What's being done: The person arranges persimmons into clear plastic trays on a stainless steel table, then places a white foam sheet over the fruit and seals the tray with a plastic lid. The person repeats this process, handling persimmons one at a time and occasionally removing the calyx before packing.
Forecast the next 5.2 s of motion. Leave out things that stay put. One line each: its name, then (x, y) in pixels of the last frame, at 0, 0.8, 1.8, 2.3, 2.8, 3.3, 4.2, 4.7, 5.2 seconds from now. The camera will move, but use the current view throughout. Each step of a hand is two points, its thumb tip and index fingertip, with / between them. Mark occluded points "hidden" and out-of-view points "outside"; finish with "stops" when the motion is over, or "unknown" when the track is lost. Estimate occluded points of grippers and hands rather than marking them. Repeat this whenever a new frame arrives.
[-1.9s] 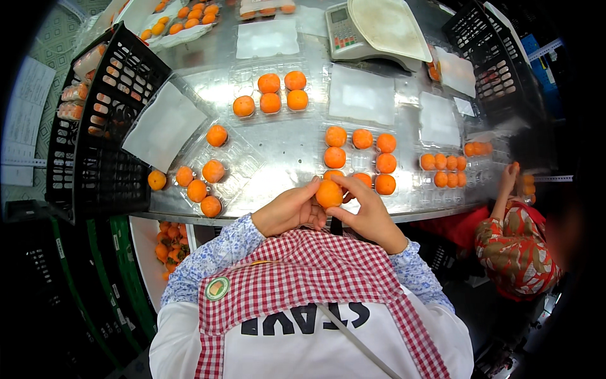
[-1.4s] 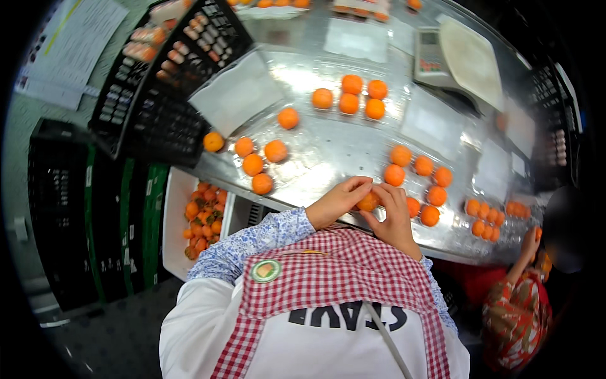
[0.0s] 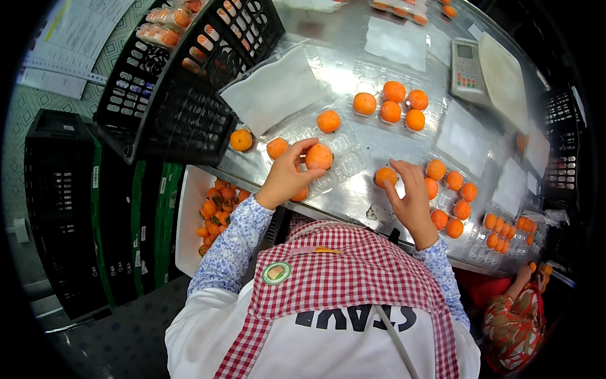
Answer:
orange persimmon: (319, 157) (362, 190) (389, 203) (395, 166) (372, 86) (368, 80) (364, 88) (365, 88) (367, 84)
left hand: (325, 174)/(317, 141) (341, 166)/(373, 183) (378, 183)/(393, 199) (397, 177)/(398, 143) (373, 93)/(377, 74) (365, 92)/(381, 76) (356, 93)/(375, 88) (352, 94)/(376, 86) (300, 112)/(304, 92)
right hand: (386, 185)/(394, 161) (363, 221)/(377, 169) (383, 224)/(396, 187) (386, 181)/(409, 150) (403, 171)/(409, 152) (406, 167)/(409, 154) (401, 173)/(401, 165) (398, 174)/(398, 167) (384, 181)/(382, 172)

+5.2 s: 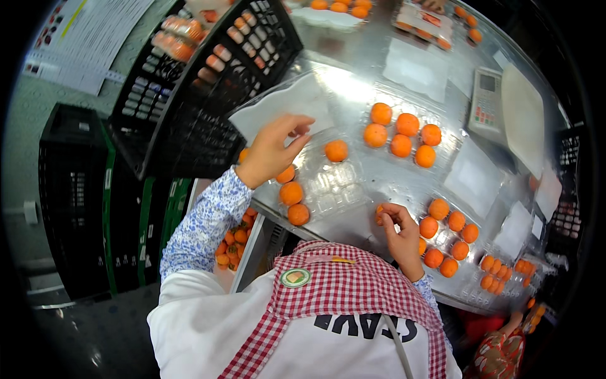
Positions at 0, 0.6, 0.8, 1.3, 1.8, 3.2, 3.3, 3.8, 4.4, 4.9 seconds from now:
orange persimmon: (285, 173) (287, 173) (288, 173) (287, 168) (323, 188) (344, 209) (346, 209) (369, 207) (388, 173) (379, 94)
left hand: (306, 143)/(312, 123) (280, 176)/(300, 167) (282, 177)/(301, 167) (286, 175)/(299, 158) (312, 172)/(332, 176) (342, 224)/(350, 191) (343, 225)/(352, 191) (366, 221)/(378, 189) (391, 184)/(393, 155) (390, 95)/(382, 86)
right hand: (384, 216)/(384, 207) (361, 235)/(361, 226) (357, 236)/(358, 228) (340, 232)/(340, 223) (325, 220)/(344, 178) (336, 226)/(352, 191) (338, 226)/(356, 192) (357, 221)/(384, 194) (375, 215)/(404, 190) (379, 213)/(392, 192)

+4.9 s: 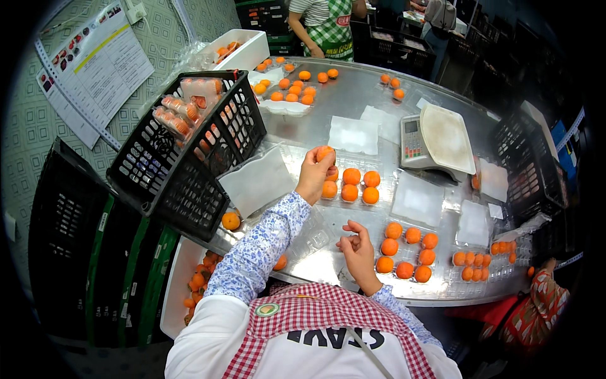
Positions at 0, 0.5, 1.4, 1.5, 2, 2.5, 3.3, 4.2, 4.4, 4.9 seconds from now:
orange persimmon: (325, 154) (320, 157) (314, 166) (313, 164) (287, 192) (207, 276) hidden hidden hidden hidden
orange persimmon: (300, 205) (300, 205) (300, 205) (300, 205) (300, 205) (300, 205) (301, 206) (302, 243) (300, 250) (310, 257)
left hand: (332, 152)/(326, 150) (324, 151)/(322, 152) (318, 163)/(315, 160) (319, 164)/(315, 158) (292, 196)/(285, 182) (213, 270)/(203, 270) (218, 265)/(207, 260) (310, 256)/(303, 229) (311, 266)/(299, 234) (315, 274)/(309, 245)
right hand: (342, 241)/(349, 223) (339, 242)/(338, 234) (333, 249)/(332, 243) (332, 249)/(331, 244) (332, 248)/(330, 242) (315, 216)/(310, 200) (309, 212)/(297, 204) (309, 261)/(314, 233) (328, 255)/(326, 234) (310, 273)/(313, 240)

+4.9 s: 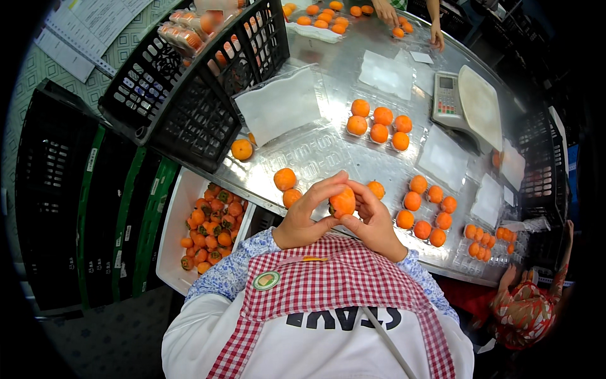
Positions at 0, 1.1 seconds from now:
left hand: (342, 221)/(344, 188) (326, 224)/(340, 163)
right hand: (338, 221)/(344, 181) (350, 209)/(360, 176)

